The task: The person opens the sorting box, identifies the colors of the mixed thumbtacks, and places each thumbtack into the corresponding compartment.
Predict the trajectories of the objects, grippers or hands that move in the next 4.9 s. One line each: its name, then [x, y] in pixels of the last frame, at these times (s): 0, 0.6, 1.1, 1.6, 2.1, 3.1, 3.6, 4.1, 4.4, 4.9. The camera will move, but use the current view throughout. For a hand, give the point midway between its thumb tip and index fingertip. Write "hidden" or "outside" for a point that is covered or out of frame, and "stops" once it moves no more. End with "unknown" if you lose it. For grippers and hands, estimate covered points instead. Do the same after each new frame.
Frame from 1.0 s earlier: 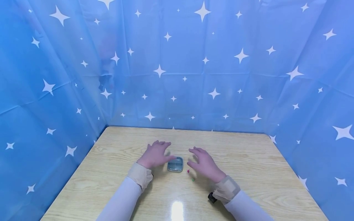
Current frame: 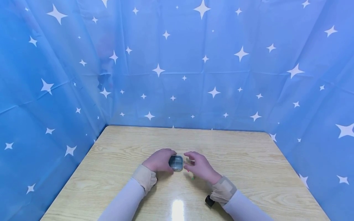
left hand: [179, 164] [181, 167] [182, 166] [183, 169] stops
right hand: [188, 160] [187, 164] [188, 169] [189, 170] [189, 171] [190, 173] [190, 173] [189, 171] [187, 169] [186, 165]

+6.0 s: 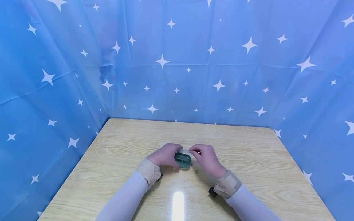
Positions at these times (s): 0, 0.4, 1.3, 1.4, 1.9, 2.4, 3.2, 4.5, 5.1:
right hand: [194, 151] [196, 149] [198, 148] [197, 148] [198, 148] [198, 148] [200, 153] [201, 172] [203, 169]

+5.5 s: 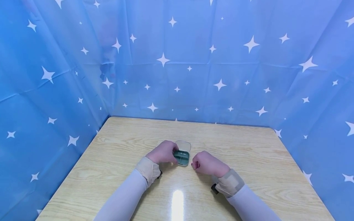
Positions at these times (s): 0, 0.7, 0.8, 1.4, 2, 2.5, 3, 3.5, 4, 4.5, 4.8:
green thumbtack: hidden hidden hidden [199, 154] [204, 149] [208, 144] [212, 143] [209, 145] [197, 150] [190, 153] [187, 153]
right hand: [203, 168] [198, 167] [198, 164] [203, 153] [208, 148] [214, 145] [218, 144] [213, 146] [201, 149] [195, 153] [193, 154]

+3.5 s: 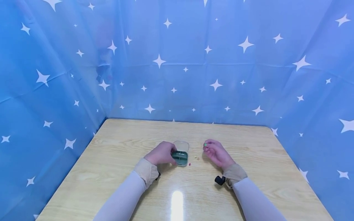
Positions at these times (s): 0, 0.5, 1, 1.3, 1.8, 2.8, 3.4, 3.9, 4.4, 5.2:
green thumbtack: [206, 145] [194, 151] [187, 154] [184, 153] [180, 154] stops
right hand: [210, 146] [199, 149] [193, 153] [190, 154] [186, 153] [185, 151] [186, 153] [196, 149] [200, 151] [202, 159]

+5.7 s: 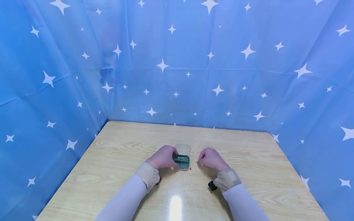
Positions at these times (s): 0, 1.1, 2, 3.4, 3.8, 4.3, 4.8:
red thumbtack: [199, 163] [199, 161] [200, 154] [206, 146] [212, 144] [212, 144] [204, 146]
right hand: [204, 164] [205, 161] [204, 152] [211, 147] [216, 145] [217, 145] [209, 146]

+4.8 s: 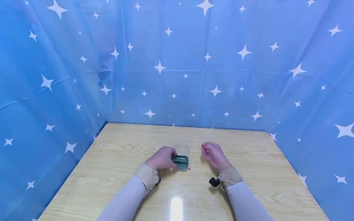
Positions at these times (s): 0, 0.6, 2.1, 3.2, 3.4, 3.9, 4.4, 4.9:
red thumbtack: [202, 146] [193, 153] [186, 157] hidden hidden hidden hidden hidden
right hand: [207, 146] [198, 151] [191, 156] [196, 153] [197, 152] [198, 155] [199, 161] [201, 161]

